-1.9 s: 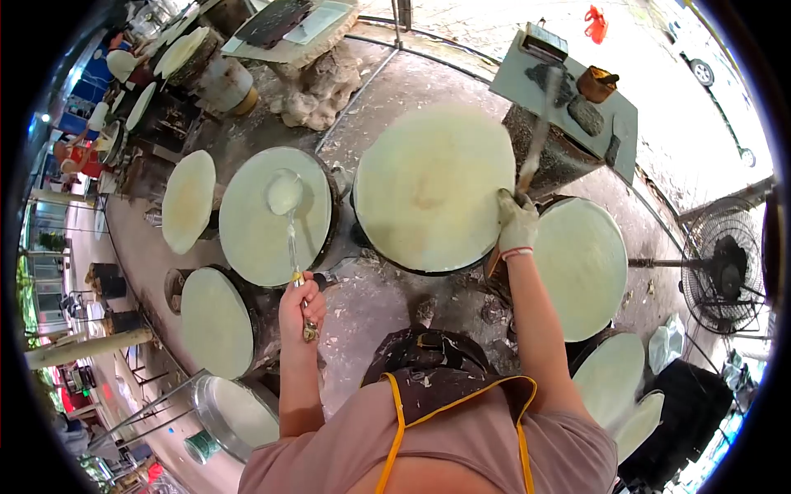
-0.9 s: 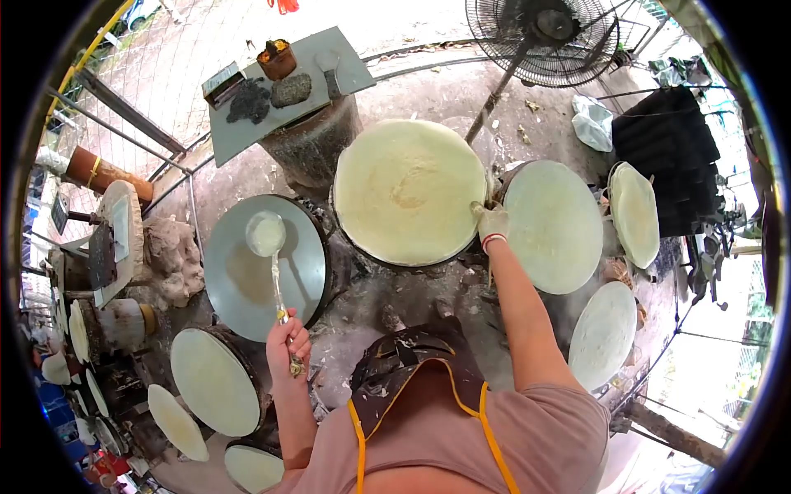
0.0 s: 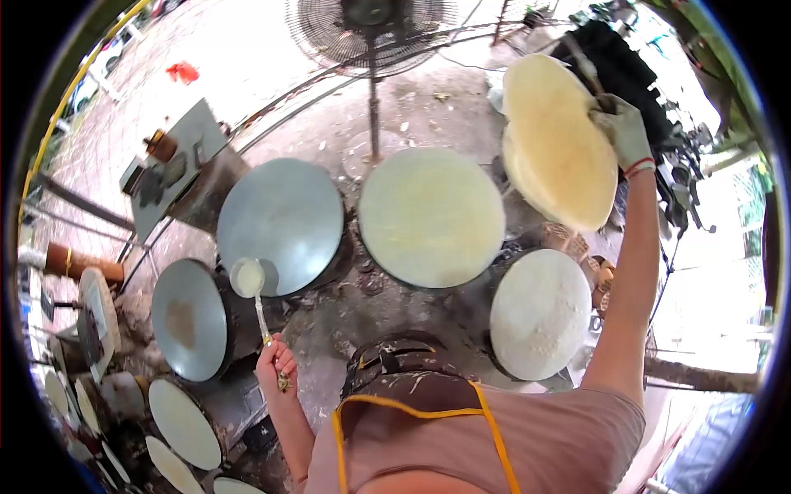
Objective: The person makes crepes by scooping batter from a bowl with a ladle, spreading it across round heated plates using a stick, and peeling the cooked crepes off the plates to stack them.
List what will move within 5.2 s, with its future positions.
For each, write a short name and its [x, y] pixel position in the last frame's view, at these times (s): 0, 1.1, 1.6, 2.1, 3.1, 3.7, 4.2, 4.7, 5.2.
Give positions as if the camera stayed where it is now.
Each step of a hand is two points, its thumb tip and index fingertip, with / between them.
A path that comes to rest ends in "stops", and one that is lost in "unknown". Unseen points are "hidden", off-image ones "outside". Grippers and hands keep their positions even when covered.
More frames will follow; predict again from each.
long-handled metal ladle: [260, 311] [272, 483] outside outside outside [230, 268] [266, 206] [230, 202] [213, 217]
flat wooden spreading stick: [596, 86] [281, 361] outside outside [268, 471] [310, 261] [310, 233] [293, 236] [270, 224]
thin round crepe: [559, 142] hidden hidden hidden hidden [546, 167] stops
left hand: [272, 342]/[277, 333] [294, 489]/[297, 483] outside outside outside [252, 323]/[248, 317] [256, 240]/[256, 233] [222, 239]/[220, 233] [198, 262]/[198, 239]
right hand: [595, 110]/[595, 104] [317, 364]/[300, 357] outside outside [281, 468]/[272, 464] [314, 272]/[312, 260] [308, 252]/[316, 241] [287, 239]/[293, 232] [274, 236]/[279, 231]

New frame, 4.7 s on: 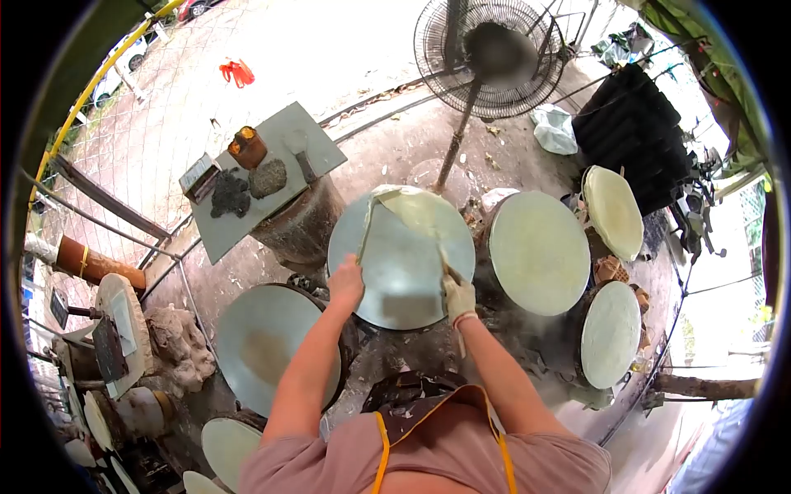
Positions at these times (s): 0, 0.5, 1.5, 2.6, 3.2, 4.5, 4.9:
long-handled metal ladle: [367, 228] [346, 243] [310, 281] [392, 346] [398, 352] [305, 446] [371, 440]
flat wooden spreading stick: [449, 272] [412, 256] [399, 247] [436, 244] [449, 243] [420, 346] [459, 326]
left hand: [355, 269]/[352, 262] [319, 293]/[322, 266] [345, 331]/[340, 323] [422, 397]/[407, 391] [422, 404]/[406, 395] [342, 481]/[339, 473] [403, 468]/[406, 461]
right hand: [445, 274]/[444, 267] [420, 269]/[419, 263] [419, 260]/[414, 258] [441, 248]/[434, 248] [465, 272]/[459, 268] [421, 360]/[420, 358] [467, 346]/[466, 343]

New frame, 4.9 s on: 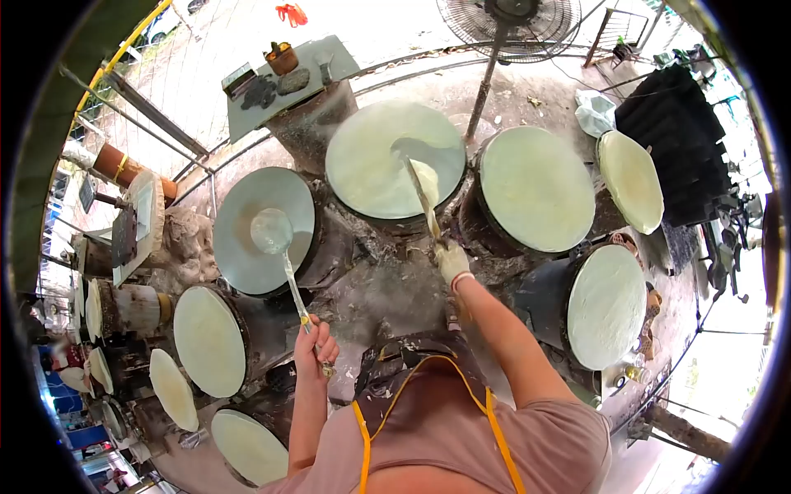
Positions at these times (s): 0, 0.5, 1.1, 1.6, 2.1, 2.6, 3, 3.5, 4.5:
long-handled metal ladle: [289, 274] [370, 245] [347, 240] [363, 237] [382, 230] [384, 189] [372, 202] [251, 205] [215, 227]
flat wooden spreading stick: [433, 225] [442, 210] [454, 193] [442, 184] [435, 159] [418, 198] [423, 206] [328, 201] [269, 218]
left hand: [311, 326]/[317, 319] [394, 306]/[396, 296] [364, 296]/[363, 286] [375, 286]/[375, 280] [391, 264]/[391, 266] [404, 215]/[402, 217] [374, 232]/[374, 240] [273, 236]/[272, 237] [219, 273]/[211, 254]
right hand: [436, 248]/[438, 248] [463, 231]/[464, 230] [456, 205]/[455, 195] [443, 192]/[443, 186] [445, 175]/[443, 166] [433, 223]/[428, 220] [436, 218]/[430, 211] [337, 216]/[338, 211] [275, 230]/[278, 218]

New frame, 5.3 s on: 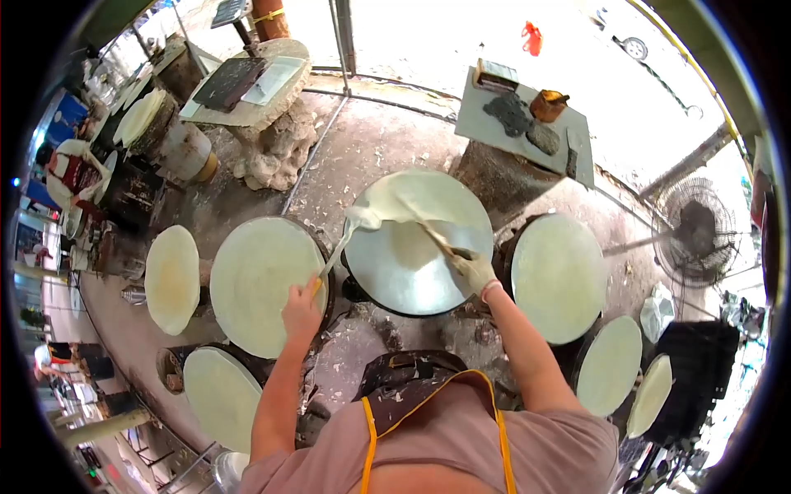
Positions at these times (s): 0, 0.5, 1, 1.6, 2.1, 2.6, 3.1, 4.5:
long-handled metal ladle: [339, 251] [318, 249] [298, 331] [318, 378] [325, 381] [283, 403] [273, 419] [436, 389]
flat wooden spreading stick: [438, 240] [420, 233] [449, 274] [484, 235] [458, 265] [380, 346] [411, 337] [486, 293]
left hand: [310, 301]/[314, 279] [351, 304]/[349, 298] [344, 364]/[342, 360] [362, 399]/[359, 394] [363, 409]/[361, 403] [311, 445]/[308, 432] [295, 463]/[295, 452] [450, 427]/[447, 421]
right hand: [452, 256]/[453, 252] [442, 243]/[438, 244] [480, 271]/[472, 275] [485, 231]/[482, 236] [476, 267]/[474, 270] [385, 347]/[382, 343] [398, 348]/[398, 345] [492, 313]/[493, 309]

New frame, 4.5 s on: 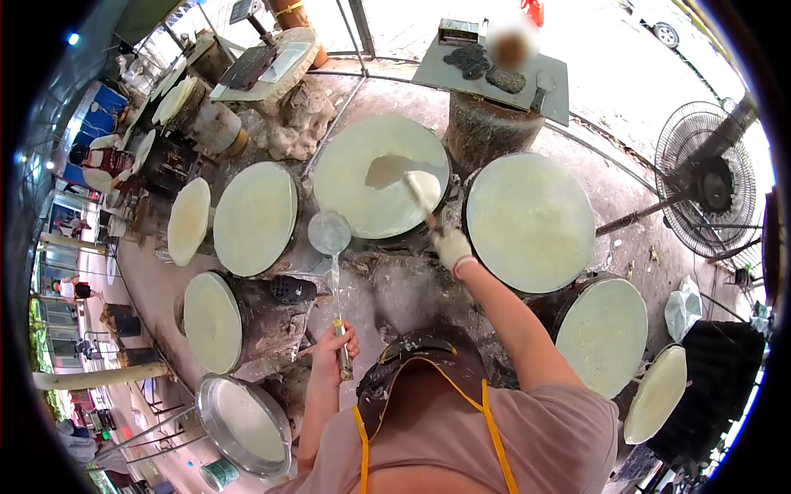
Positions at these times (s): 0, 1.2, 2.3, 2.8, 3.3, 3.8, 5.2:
long-handled metal ladle: [336, 284] [314, 263] [329, 244] [312, 230] [232, 331] [192, 403] [177, 333]
flat wooden spreading stick: [430, 219] [425, 203] [405, 207] [424, 210] [381, 234] [191, 277] [275, 184]
thin round crepe: [213, 321] [213, 321] [213, 321] [213, 321] [213, 321] [212, 326] [261, 222]
left hand: [347, 332]/[348, 326] [318, 307]/[318, 302] [342, 277]/[340, 283] [322, 273]/[323, 274] [248, 360]/[250, 358] [206, 414]/[206, 411] [187, 351]/[189, 346]
right hand: [436, 240]/[440, 238] [426, 212]/[428, 205] [424, 221]/[421, 218] [425, 230]/[423, 225] [380, 247]/[382, 244] [199, 288]/[206, 278] [279, 201]/[289, 197]

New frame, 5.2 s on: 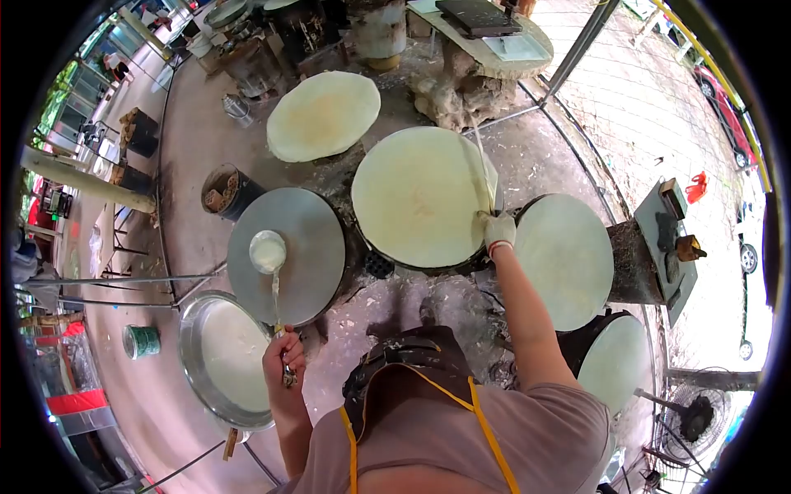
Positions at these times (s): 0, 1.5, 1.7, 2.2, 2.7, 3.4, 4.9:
long-handled metal ladle: [274, 296] [212, 340] [213, 352] [237, 396] [239, 365] [179, 380] [417, 158]
flat wooden spreading stick: [489, 191] [290, 153] [272, 162] [255, 339] [264, 357] [216, 330] [466, 223]
thin round crepe: [423, 196] [320, 118] stops
left hand: [284, 335]/[288, 328] [228, 360]/[231, 355] [230, 370]/[234, 369] [252, 404]/[253, 406] [249, 372]/[250, 374] [201, 400]/[200, 405] [392, 193]/[390, 185]
right hand: [484, 214]/[491, 216] [310, 148]/[311, 145] [288, 167]/[288, 156] [262, 344]/[261, 338] [255, 350]/[260, 352] [229, 339]/[230, 336] [458, 241]/[464, 238]

